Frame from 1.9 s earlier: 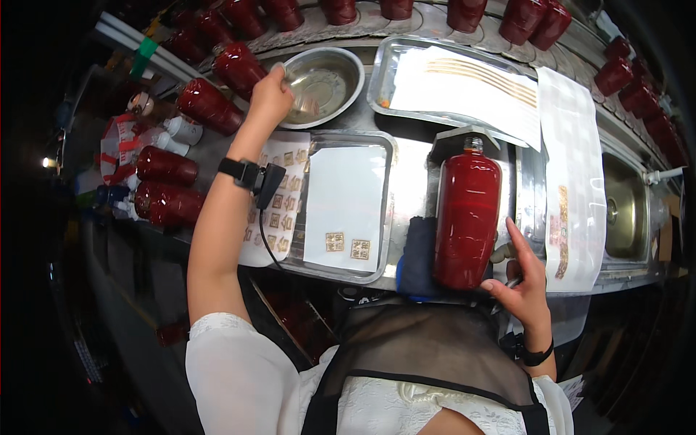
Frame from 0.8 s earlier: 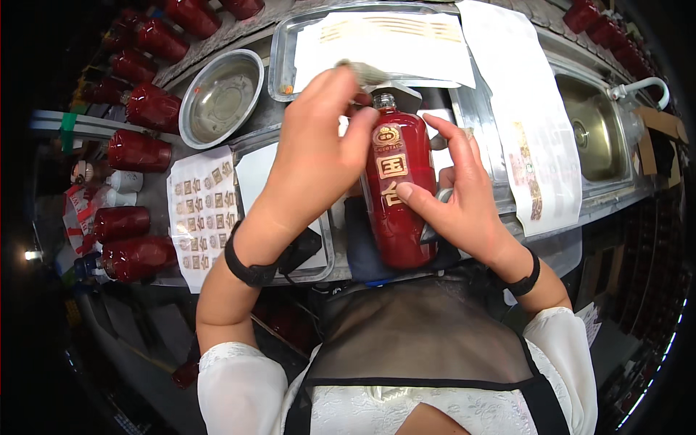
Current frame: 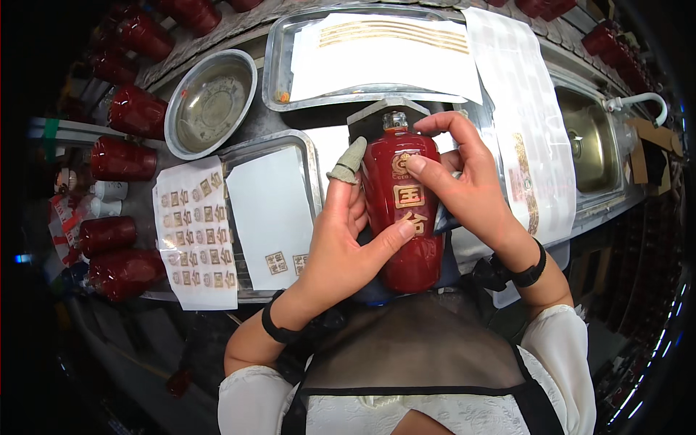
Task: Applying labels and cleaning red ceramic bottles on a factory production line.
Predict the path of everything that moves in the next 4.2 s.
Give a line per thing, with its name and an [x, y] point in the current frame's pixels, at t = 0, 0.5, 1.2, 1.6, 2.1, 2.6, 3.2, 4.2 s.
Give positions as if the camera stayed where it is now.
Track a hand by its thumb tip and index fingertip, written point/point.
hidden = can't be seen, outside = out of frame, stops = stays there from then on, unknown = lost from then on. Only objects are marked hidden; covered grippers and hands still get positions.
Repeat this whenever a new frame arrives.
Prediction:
blue squeegee card: [446, 215] [444, 218] [444, 215] [448, 213] [449, 215] [451, 218] [455, 254] [452, 255]
left hand: [409, 226]/[362, 147] [409, 226]/[362, 148] [409, 227]/[363, 150] [399, 201]/[362, 141] [395, 170]/[379, 141] [393, 164]/[379, 133] [400, 218]/[362, 155] [406, 221]/[366, 158]
right hand: [409, 167]/[422, 136] [411, 171]/[421, 136] [409, 170]/[419, 136] [416, 158]/[421, 135] [415, 160]/[419, 135] [415, 169]/[420, 135] [427, 208]/[439, 150] [428, 209]/[440, 147]

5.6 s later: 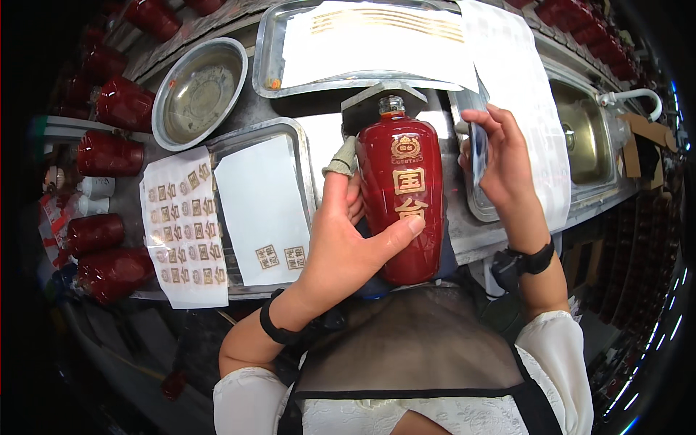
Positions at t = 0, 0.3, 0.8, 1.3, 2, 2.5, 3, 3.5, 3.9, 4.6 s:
blue squeegee card: [477, 150] [454, 196] [443, 122] [429, 255] [449, 216] [478, 199] [456, 232] [463, 224] [447, 164] [410, 202]
left hand: [418, 221]/[371, 153] [419, 220]/[363, 141] [421, 220]/[376, 148] [377, 224]/[356, 147] [396, 202]/[360, 145] [397, 182]/[357, 130] [415, 162]/[381, 127] [418, 128]/[401, 119] [386, 128]/[385, 125] [360, 149]/[363, 135]
right hand: [485, 107]/[463, 107] [444, 204]/[453, 176] [434, 124]/[438, 97] [443, 264]/[430, 259] [441, 216]/[460, 194] [471, 176]/[487, 165] [448, 227]/[466, 204] [458, 217]/[473, 194] [440, 148]/[456, 133] [423, 234]/[415, 227]

